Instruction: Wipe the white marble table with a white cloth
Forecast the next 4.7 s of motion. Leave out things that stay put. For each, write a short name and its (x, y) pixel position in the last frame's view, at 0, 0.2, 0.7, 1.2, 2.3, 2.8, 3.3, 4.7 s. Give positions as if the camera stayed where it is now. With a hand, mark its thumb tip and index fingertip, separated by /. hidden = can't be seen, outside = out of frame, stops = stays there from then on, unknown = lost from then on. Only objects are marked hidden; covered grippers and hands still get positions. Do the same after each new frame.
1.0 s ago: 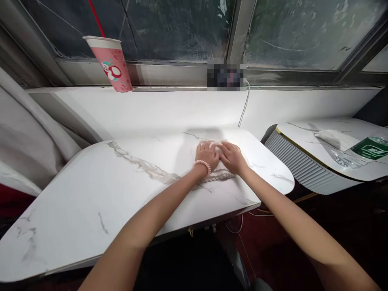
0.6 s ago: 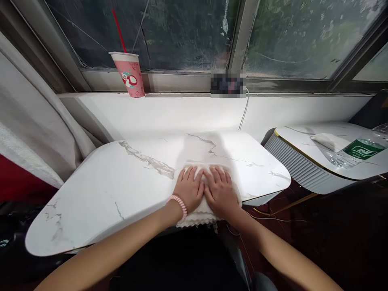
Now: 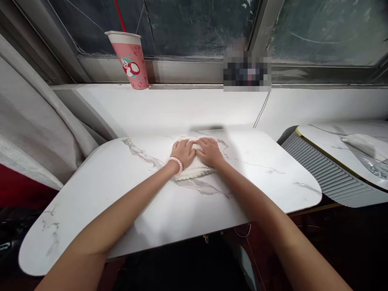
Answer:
white cloth with scalloped edge: (195, 159) (192, 148) (180, 154) (123, 223) (120, 157) (99, 212) (142, 179) (203, 199)
left hand: (193, 150)/(194, 144) (189, 140)/(190, 136) (177, 147)/(177, 141) (118, 209)/(126, 190) (116, 148)/(123, 144) (94, 197)/(102, 182) (137, 170)/(140, 161) (204, 185)/(202, 172)
right hand: (198, 150)/(194, 144) (193, 141)/(190, 136) (182, 147)/(178, 141) (123, 211)/(124, 194) (117, 150)/(121, 144) (94, 201)/(100, 181) (142, 172)/(140, 163) (209, 188)/(201, 174)

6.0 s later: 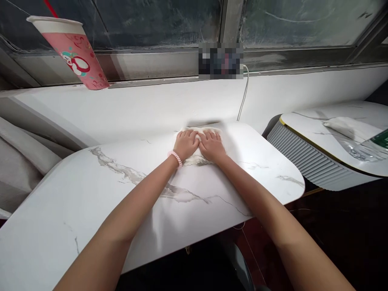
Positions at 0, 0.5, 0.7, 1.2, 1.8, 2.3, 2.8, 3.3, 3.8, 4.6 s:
white cloth with scalloped edge: (199, 146) (238, 189) (256, 188) (237, 145) (225, 134) (218, 162) (190, 199) (166, 147) (154, 169) (126, 180)
left hand: (196, 138)/(198, 134) (237, 178)/(233, 164) (256, 179)/(248, 163) (234, 136)/(232, 134) (222, 126)/(220, 124) (215, 152)/(214, 145) (187, 184)/(189, 171) (162, 138)/(166, 134) (150, 157)/(156, 150) (121, 169)/(129, 160)
right hand: (201, 141)/(199, 134) (238, 184)/(230, 167) (260, 181)/(249, 167) (238, 138)/(232, 133) (226, 127)/(220, 124) (219, 155)/(214, 146) (191, 188)/(187, 172) (166, 140)/(165, 135) (153, 162)/(155, 153) (123, 173)/(124, 165)

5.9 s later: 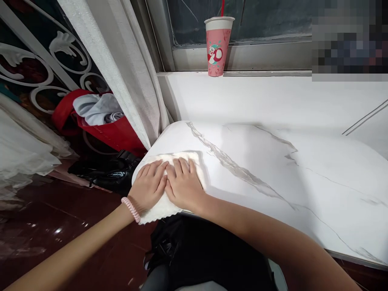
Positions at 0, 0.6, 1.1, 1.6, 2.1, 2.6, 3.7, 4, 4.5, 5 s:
white cloth with scalloped edge: (167, 186) (191, 137) (214, 135) (233, 192) (251, 164) (261, 138) (348, 217) (339, 184) (318, 147) (355, 162)
left hand: (164, 175)/(169, 163) (190, 130)/(192, 126) (213, 128)/(215, 123) (231, 176)/(232, 164) (251, 154)/(250, 146) (262, 128)/(262, 124) (352, 205)/(335, 182) (345, 170)/(333, 161) (321, 137)/(316, 133) (356, 150)/(344, 144)
right hand: (166, 181)/(168, 165) (194, 130)/(191, 126) (217, 129)/(216, 124) (237, 184)/(232, 168) (258, 156)/(248, 147) (268, 130)/(262, 124) (358, 209)/(339, 189) (354, 175)/(335, 163) (328, 139)/(317, 133) (364, 153)/(349, 145)

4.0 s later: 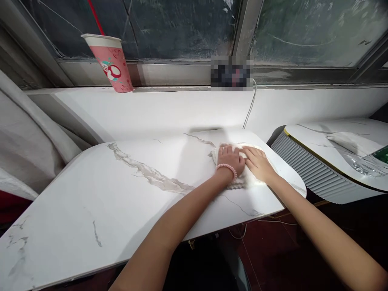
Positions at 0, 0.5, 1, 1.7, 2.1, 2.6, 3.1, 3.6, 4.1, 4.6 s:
white cloth with scalloped edge: (242, 167) (229, 142) (249, 147) (254, 185) (234, 164) (201, 143) (202, 165) (195, 193) (168, 156) (157, 153)
left hand: (241, 156)/(236, 150) (228, 134)/(226, 131) (247, 139)/(242, 135) (253, 175)/(248, 163) (231, 155)/(230, 149) (200, 136)/(200, 132) (201, 156)/(200, 149) (194, 180)/(194, 169) (166, 147)/(169, 142) (154, 144)/(157, 139)
right hand: (246, 158)/(237, 152) (232, 135)/(227, 131) (250, 140)/(244, 136) (258, 177)/(249, 166) (235, 157)/(229, 150) (202, 137)/(200, 133) (204, 158)/(201, 150) (197, 184)/(195, 170) (170, 147)/(168, 143) (158, 145)/(157, 140)

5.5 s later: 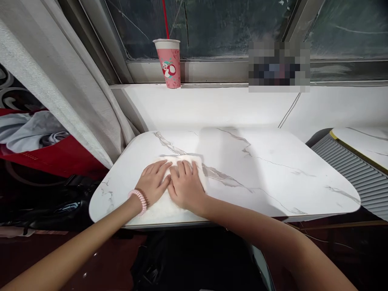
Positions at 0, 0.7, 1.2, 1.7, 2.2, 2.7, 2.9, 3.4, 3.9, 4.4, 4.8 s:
white cloth with scalloped edge: (170, 190) (159, 143) (144, 157) (135, 208) (155, 162) (187, 144) (189, 152) (197, 194) (209, 150) (221, 137) (228, 151)
left hand: (168, 175)/(172, 165) (159, 136)/(161, 132) (142, 150)/(145, 145) (130, 195)/(133, 182) (154, 154)/(156, 148) (185, 136)/(188, 132) (187, 144)/(189, 139) (195, 183)/(194, 170) (207, 142)/(207, 137) (220, 130)/(220, 126) (226, 144)/(227, 138)
right hand: (170, 182)/(171, 168) (160, 137)/(161, 133) (144, 152)/(146, 146) (132, 203)/(134, 185) (156, 157)/(156, 149) (190, 138)/(187, 134) (192, 146)/(189, 142) (200, 187)/(194, 175) (212, 144)/(207, 139) (224, 132)/(220, 128) (231, 146)/(227, 141)

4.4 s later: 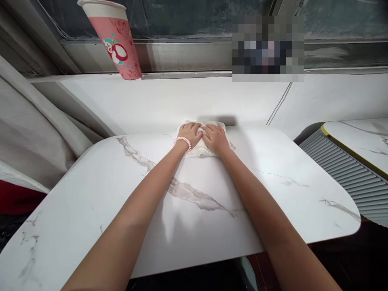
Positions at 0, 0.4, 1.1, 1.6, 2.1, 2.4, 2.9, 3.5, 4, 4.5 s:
white cloth with scalloped edge: (202, 140) (209, 158) (246, 196) (235, 149) (253, 155) (289, 189) (300, 198) (254, 147) (245, 145) (244, 207)
left hand: (200, 131)/(201, 126) (206, 149)/(207, 142) (245, 185)/(240, 168) (234, 139)/(230, 134) (252, 146)/(245, 138) (289, 179)/(276, 162) (301, 186)/(287, 169) (253, 138)/(250, 134) (246, 136)/(241, 131) (242, 195)/(236, 175)
right hand: (205, 134)/(201, 128) (212, 153)/(208, 145) (251, 188)/(240, 174) (238, 141)/(231, 135) (255, 147)/(247, 141) (292, 181)/(280, 169) (303, 187)/(289, 174) (256, 140)/(250, 136) (249, 138)/(242, 133) (246, 199)/(237, 180)

